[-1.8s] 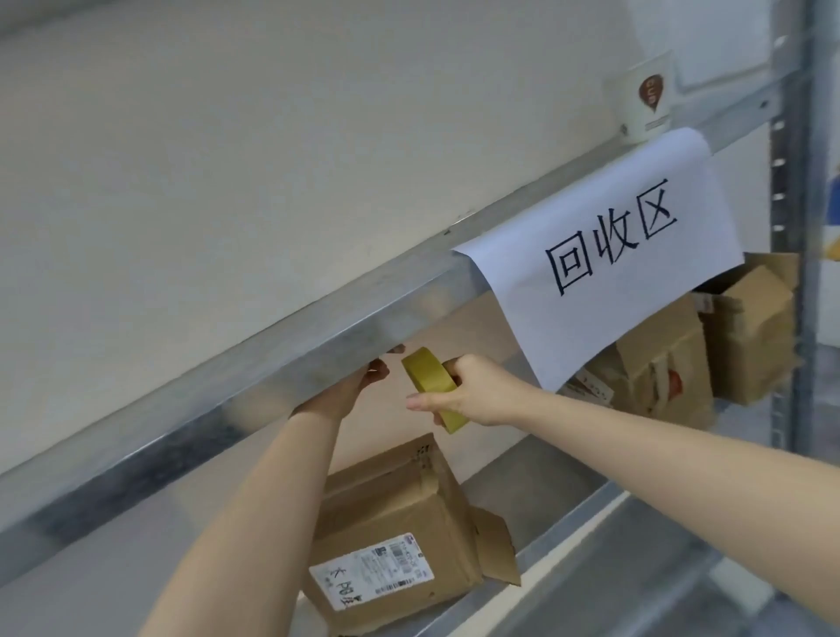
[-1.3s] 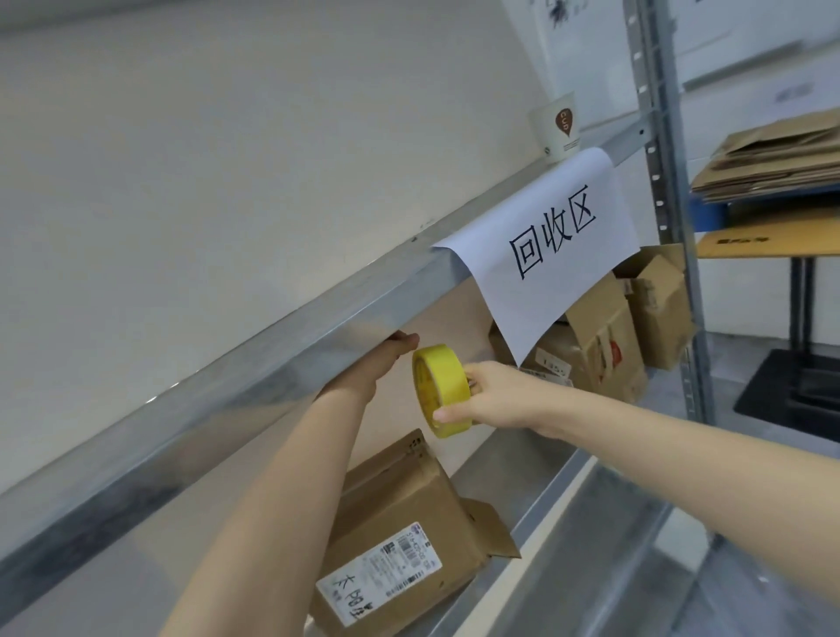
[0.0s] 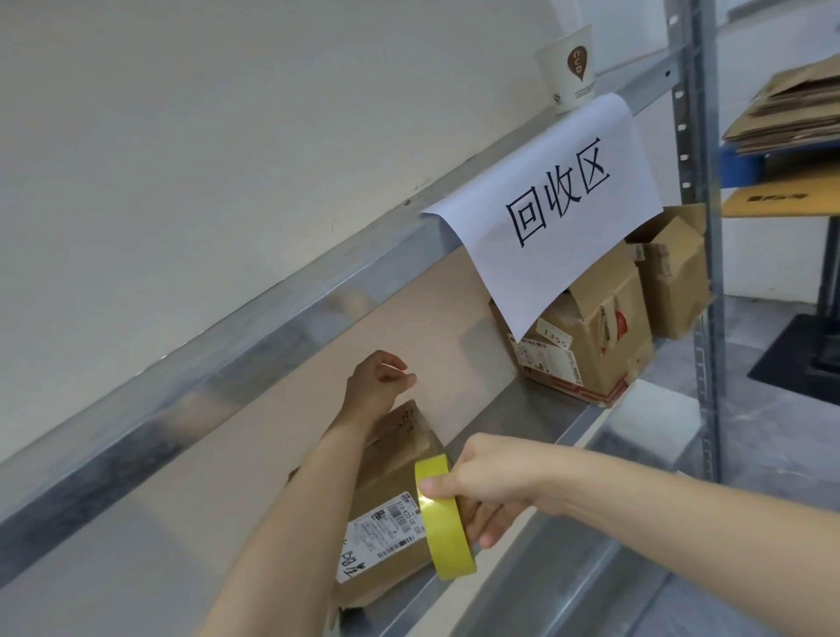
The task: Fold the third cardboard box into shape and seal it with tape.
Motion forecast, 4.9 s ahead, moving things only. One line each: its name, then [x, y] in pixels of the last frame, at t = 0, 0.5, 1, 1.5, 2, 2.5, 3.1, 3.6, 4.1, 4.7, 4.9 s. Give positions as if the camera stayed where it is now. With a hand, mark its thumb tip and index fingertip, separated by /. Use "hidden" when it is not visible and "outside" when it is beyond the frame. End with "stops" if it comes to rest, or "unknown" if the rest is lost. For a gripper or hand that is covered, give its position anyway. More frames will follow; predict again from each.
yellow tape roll: [444, 517] [438, 519] [433, 515] [447, 534] [451, 543] [452, 537] [457, 540] [459, 543] [464, 552] [480, 567] [467, 556]
left hand: [416, 377]/[405, 371] [415, 382]/[404, 376] [405, 384]/[396, 378] [412, 410]/[408, 406] [409, 416]/[409, 411] [413, 410]/[413, 416] [411, 405]/[401, 441] [410, 401]/[421, 436] [431, 413]/[417, 446] [421, 415]/[406, 447] [399, 413]/[388, 452]
right hand: [415, 483]/[438, 506] [412, 482]/[431, 509] [406, 479]/[426, 503] [419, 503]/[441, 521] [422, 513]/[443, 532] [426, 507]/[444, 528] [428, 506]/[451, 528] [429, 511]/[453, 529] [434, 519]/[453, 542] [447, 509]/[478, 540] [439, 498]/[467, 528]

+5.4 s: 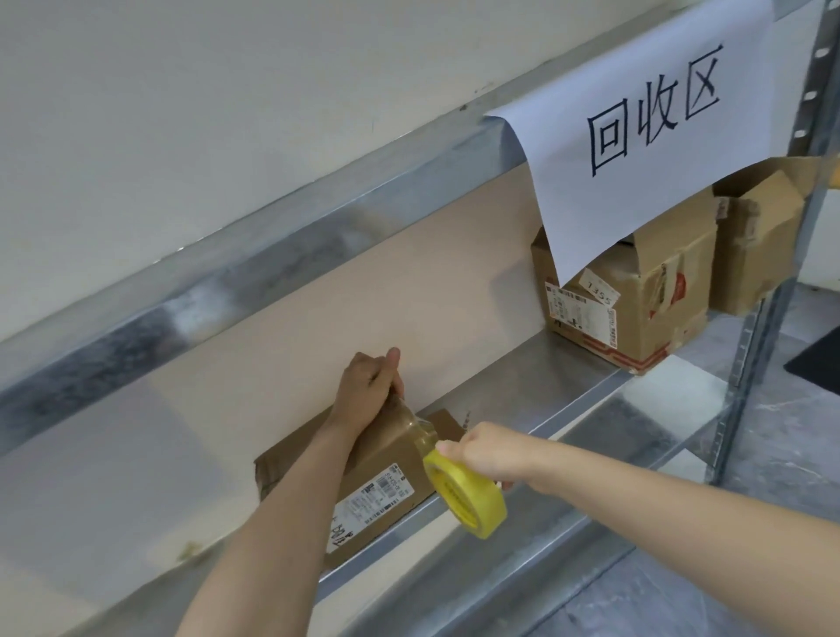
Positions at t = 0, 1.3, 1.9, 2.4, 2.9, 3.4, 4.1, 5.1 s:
yellow tape roll: [465, 493] [461, 502] [467, 455] [355, 522] [226, 600] [255, 583] [251, 607] [248, 607]
small cardboard box with white label: [367, 478] [367, 478] [356, 501] [247, 543] [142, 599] [162, 551] stops
red-handled scissors: hidden [396, 447] [396, 447] [396, 447] [396, 447] [396, 447] [396, 447] [364, 472]
left hand: [398, 356]/[402, 398] [377, 391]/[385, 383] [297, 474]/[223, 499] [181, 536]/[138, 559] [83, 617]/outside [172, 556]/[178, 570] [219, 559]/[210, 533] [221, 539]/[205, 528]
right hand: [433, 440]/[469, 465] [428, 448]/[449, 472] [414, 441]/[418, 437] [307, 520]/[305, 498] [197, 590]/[236, 589] [227, 575]/[253, 566] [216, 554]/[254, 589] [355, 478]/[385, 471]

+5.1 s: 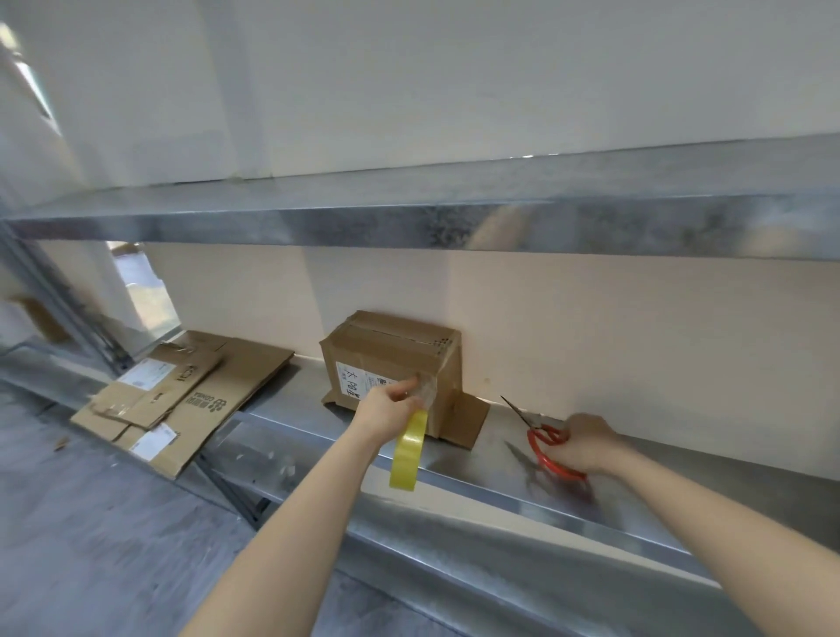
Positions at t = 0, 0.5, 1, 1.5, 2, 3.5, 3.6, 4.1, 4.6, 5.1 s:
yellow tape roll: [409, 449] [410, 449] [408, 451] [404, 451] [400, 453] [359, 400] [357, 398] [322, 388] [322, 345] [297, 323]
small cardboard box with white label: [392, 366] [392, 366] [392, 366] [392, 366] [392, 366] [410, 379] [410, 379] [398, 377] stops
red-handled scissors: [547, 443] [515, 421] [491, 403] [478, 400] [484, 409] [549, 465] stops
left hand: [423, 393]/[416, 375] [425, 400]/[415, 377] [422, 402]/[411, 379] [418, 400]/[409, 378] [417, 403]/[409, 382] [373, 356]/[368, 334] [370, 355]/[366, 333] [331, 344]/[332, 322] [314, 295]/[322, 278] [278, 289]/[285, 272]
right hand: [534, 439]/[563, 457] [465, 404]/[520, 435] [434, 395]/[495, 419] [421, 390]/[479, 415] [431, 402]/[483, 418] [418, 381]/[423, 371] [421, 382]/[426, 373] [409, 411]/[418, 370] [324, 287]/[346, 297] [292, 317]/[323, 334]

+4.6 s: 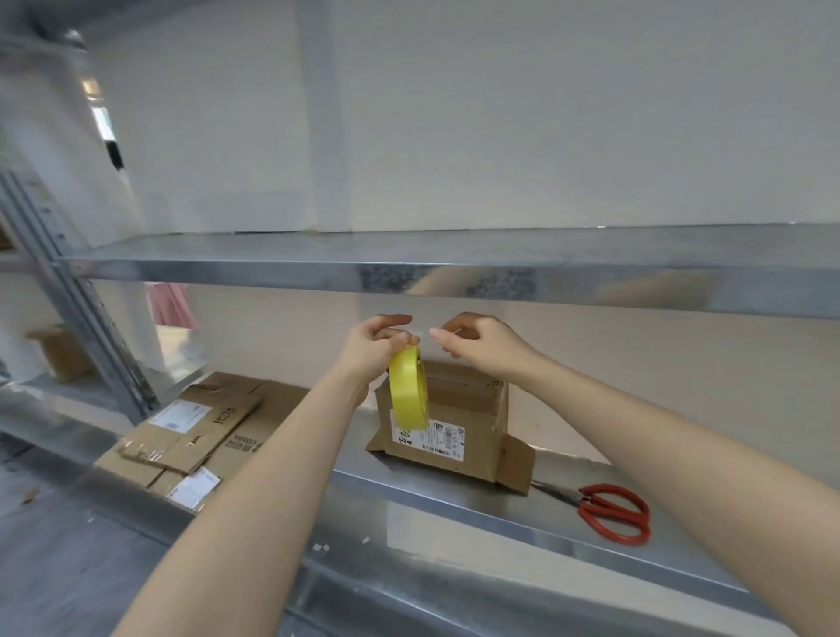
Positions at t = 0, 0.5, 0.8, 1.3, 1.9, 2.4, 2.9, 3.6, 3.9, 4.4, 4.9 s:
yellow tape roll: [408, 387] [400, 366] [389, 345] [367, 334] [330, 391] [335, 357] [343, 336] [342, 368] [330, 387] [330, 428] [336, 431]
left hand: [404, 340]/[408, 325] [368, 334]/[372, 318] [371, 316]/[373, 306] [390, 323]/[395, 314] [382, 327]/[380, 325] [384, 322]/[397, 356] [385, 320]/[387, 327] [399, 319]/[398, 319] [402, 322]/[402, 326] [402, 341]/[409, 346] [407, 351]/[414, 346]
right hand: [426, 333]/[438, 342] [396, 360]/[423, 377] [383, 338]/[409, 350] [359, 317]/[373, 334] [317, 374]/[333, 386] [332, 338]/[333, 352] [339, 329]/[346, 337] [345, 342]/[349, 366] [327, 367]/[330, 388] [340, 394]/[338, 416] [347, 399]/[339, 421]

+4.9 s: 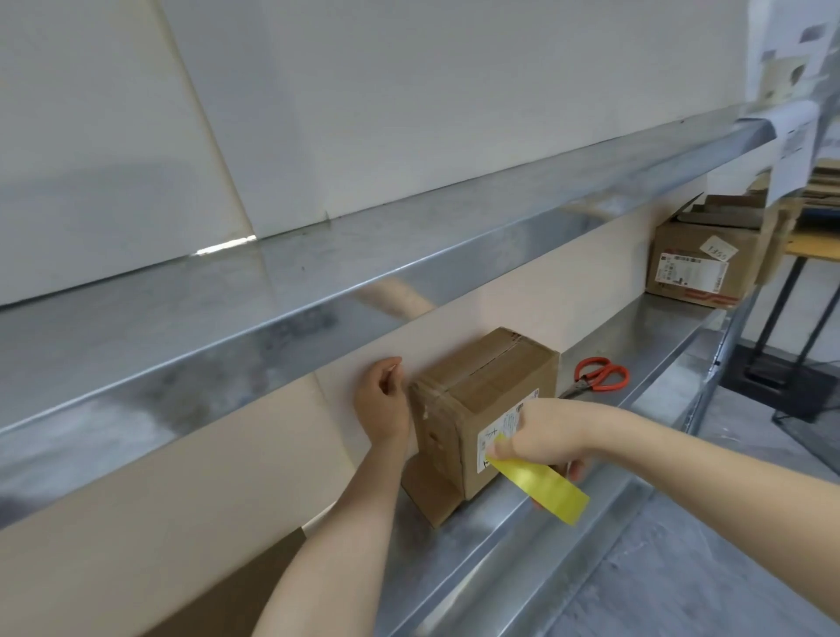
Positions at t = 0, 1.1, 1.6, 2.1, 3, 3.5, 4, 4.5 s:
left hand: [393, 375]/[400, 363] [404, 391]/[408, 383] [402, 390]/[405, 387] [412, 401]/[422, 389] [422, 398]/[425, 396] [443, 406]/[434, 400] [459, 420]/[430, 407] [458, 418]/[436, 400]
right hand: [484, 446]/[523, 470] [490, 458]/[537, 466] [494, 447]/[544, 453] [499, 448]/[539, 469] [503, 455]/[529, 475] [503, 459]/[544, 474] [505, 459]/[537, 481] [499, 460]/[530, 484]

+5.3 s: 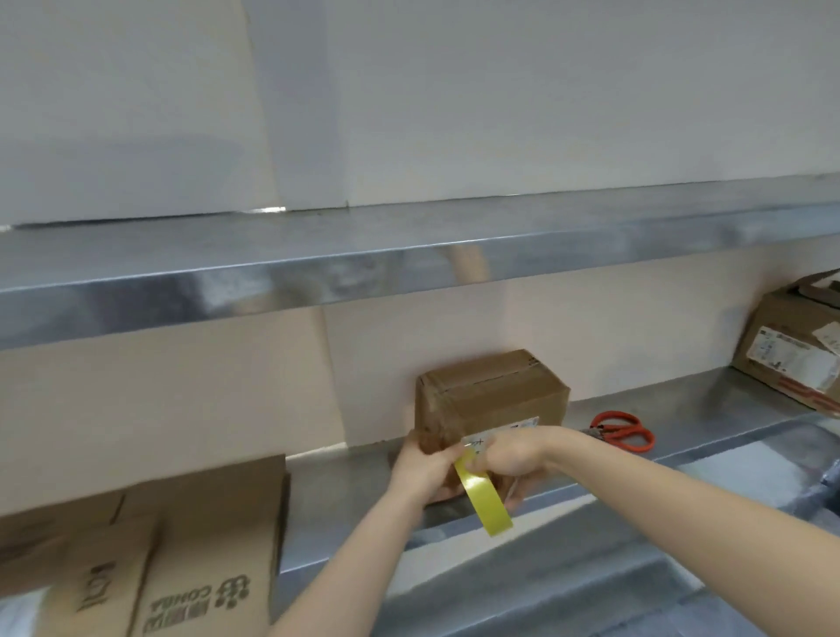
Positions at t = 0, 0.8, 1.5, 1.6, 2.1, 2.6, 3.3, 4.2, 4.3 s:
yellow tape roll: [483, 491] [492, 503] [498, 504] [492, 506] [497, 499] [498, 497] [499, 500] [513, 507] [516, 510]
red-handled scissors: [618, 432] [618, 432] [618, 432] [618, 432] [618, 432] [605, 434] [606, 364] [541, 441] [538, 443]
left hand: [467, 444]/[448, 441] [472, 455]/[448, 446] [492, 438]/[437, 435] [488, 445]/[442, 430] [493, 438]/[447, 426] [495, 438]/[449, 428] [497, 445]/[450, 445] [505, 448]/[467, 458] [501, 451]/[471, 464]
right hand: [463, 461]/[479, 484] [503, 413]/[490, 402] [501, 410]/[491, 403] [505, 411]/[489, 397] [614, 385]/[593, 382] [604, 433]/[599, 424] [596, 369]/[618, 369] [511, 453]/[555, 432] [505, 453]/[550, 434]

